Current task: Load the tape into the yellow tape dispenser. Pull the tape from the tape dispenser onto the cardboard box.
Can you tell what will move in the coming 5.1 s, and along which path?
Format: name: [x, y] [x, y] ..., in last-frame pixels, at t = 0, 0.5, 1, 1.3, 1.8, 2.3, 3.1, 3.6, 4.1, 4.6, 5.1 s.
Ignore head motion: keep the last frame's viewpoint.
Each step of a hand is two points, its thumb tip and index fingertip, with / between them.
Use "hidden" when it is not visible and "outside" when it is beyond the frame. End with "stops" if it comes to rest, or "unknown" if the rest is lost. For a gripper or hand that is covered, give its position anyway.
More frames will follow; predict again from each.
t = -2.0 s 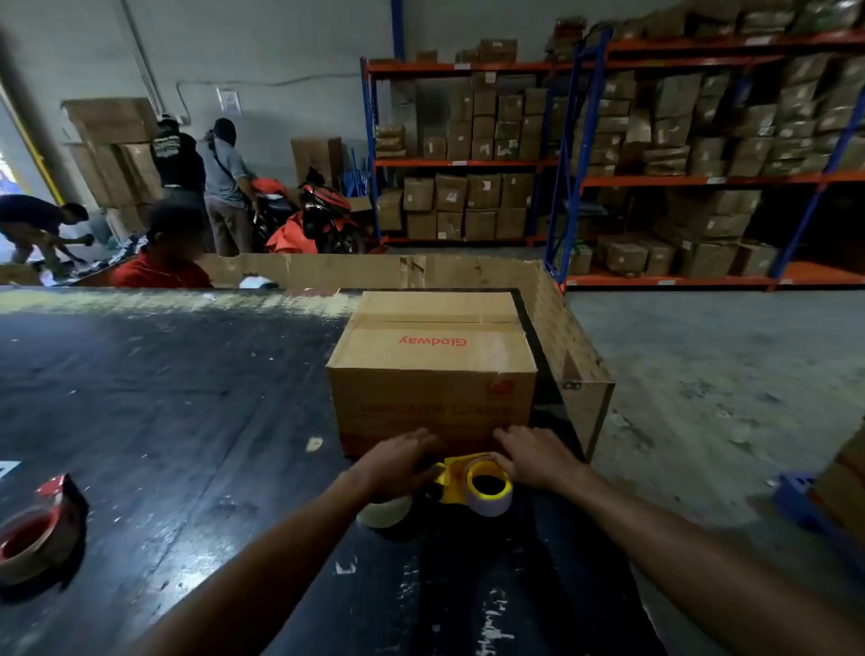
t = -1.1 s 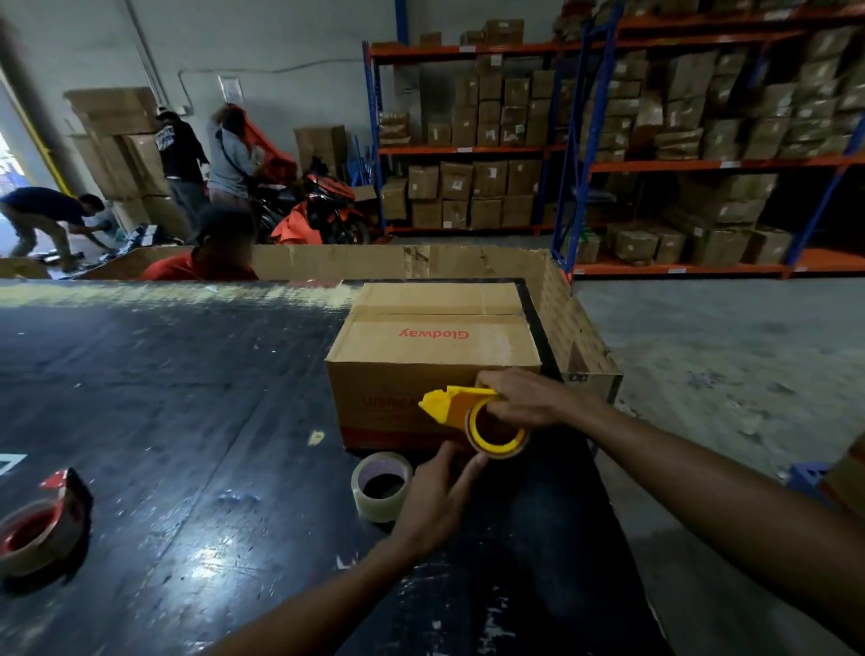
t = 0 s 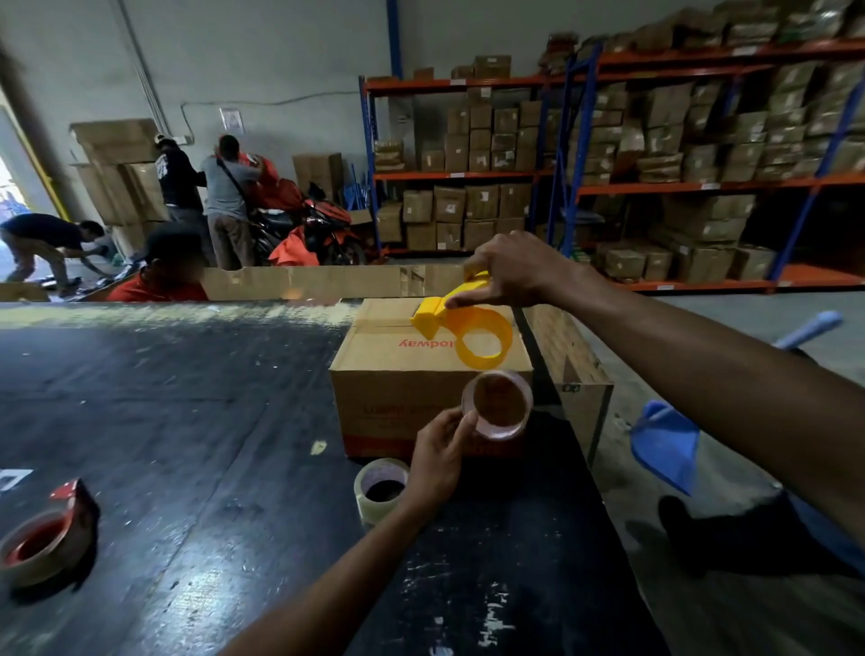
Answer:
yellow tape dispenser: [464, 326] [450, 339] [436, 348] [419, 352] [421, 356] [416, 350] [445, 329] [437, 317] [438, 319] [444, 328] [449, 313]
empty white tape core: [496, 404] [500, 486] stops
full roll of clear tape: [383, 491] [383, 491] [383, 491] [382, 482] [395, 426] [407, 367] [432, 340] [424, 328] [423, 329] [436, 333] [441, 322]
left hand: [472, 415]/[480, 413] [484, 475]/[478, 511] [450, 467]/[439, 476] [415, 500]/[365, 460] [433, 469]/[397, 401] [446, 415]/[408, 340] [449, 390]/[412, 320] [429, 373]/[416, 367] [427, 379]/[425, 369] [412, 356]/[416, 345] [401, 320]/[400, 314]
right hand: [446, 301]/[479, 286] [439, 306]/[465, 295] [426, 315]/[447, 304] [404, 322]/[431, 312] [412, 326]/[437, 317] [408, 312]/[436, 313] [457, 333]/[449, 321] [449, 321]/[445, 309] [451, 321]/[441, 303] [449, 329]/[431, 300] [454, 320]/[445, 311]

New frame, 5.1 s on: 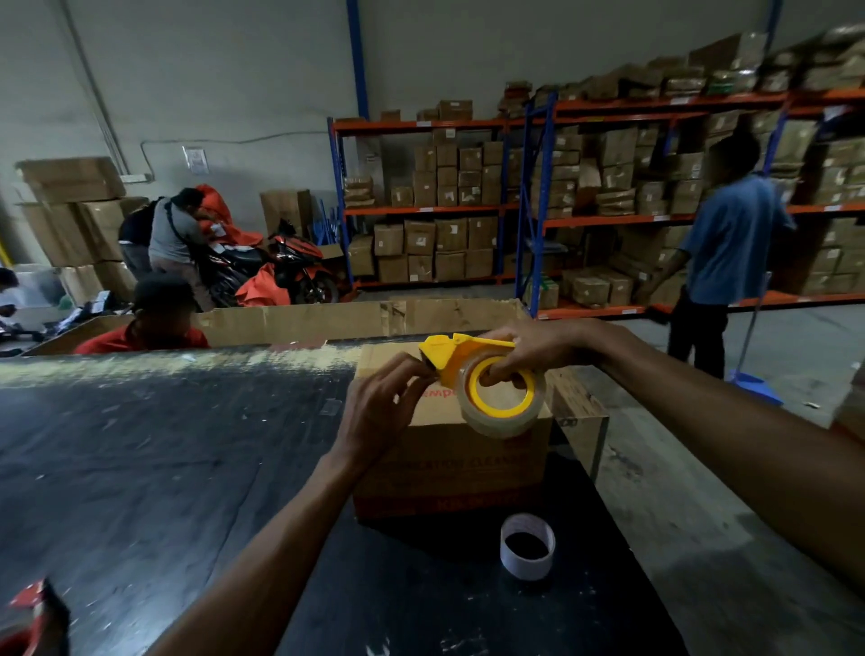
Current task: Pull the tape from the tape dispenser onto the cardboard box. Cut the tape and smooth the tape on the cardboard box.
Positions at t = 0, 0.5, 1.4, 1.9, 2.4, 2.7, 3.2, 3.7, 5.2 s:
yellow tape dispenser: [480, 369] [495, 353] [495, 359] [489, 356] [484, 359] [481, 367] [499, 386] [504, 412] [495, 402]
full roll of clear tape: [501, 392] [518, 373] [520, 376] [514, 373] [509, 378] [502, 390] [514, 419] [519, 449] [519, 420]
left hand: [430, 378]/[430, 372] [431, 353]/[431, 350] [441, 365]/[446, 378] [440, 362]/[442, 373] [432, 364]/[443, 360] [432, 358]/[439, 358] [464, 343]/[465, 351] [482, 347]/[485, 351] [491, 386]/[494, 364]
right hand: [484, 376]/[471, 366] [499, 354]/[475, 328] [503, 358]/[469, 319] [498, 355]/[464, 312] [495, 359]/[464, 314] [486, 367]/[467, 318] [492, 383]/[496, 326] [495, 401]/[514, 372] [484, 385]/[506, 374]

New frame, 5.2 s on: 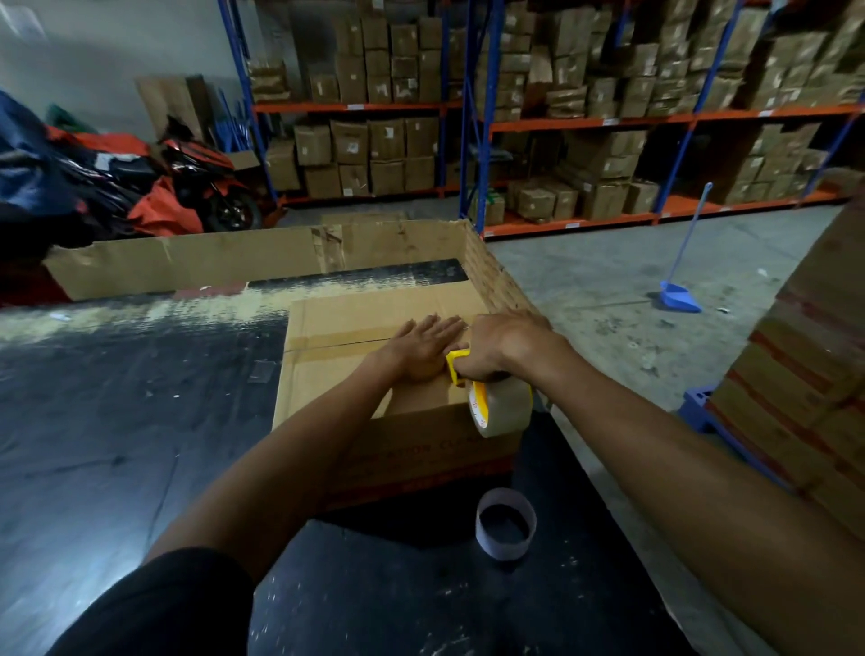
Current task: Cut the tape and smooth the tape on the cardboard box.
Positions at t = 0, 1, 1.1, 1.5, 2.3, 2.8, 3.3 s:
yellow tape dispenser: [470, 381] [482, 408] [484, 412] [491, 431] [484, 477] [407, 529] [360, 547]
full roll of clear tape: [501, 403] [516, 431] [520, 437] [526, 459] [513, 499] [430, 543] [383, 562]
left hand: [459, 349]/[460, 319] [467, 375]/[475, 342] [469, 375]/[476, 341] [480, 385]/[478, 339] [485, 383]/[478, 339] [365, 365]/[362, 347] [352, 374]/[346, 347]
right hand: [457, 364]/[481, 343] [467, 386]/[492, 374] [471, 391]/[497, 373] [479, 409]/[502, 382] [473, 462]/[485, 466] [411, 522]/[406, 492] [372, 539]/[363, 508]

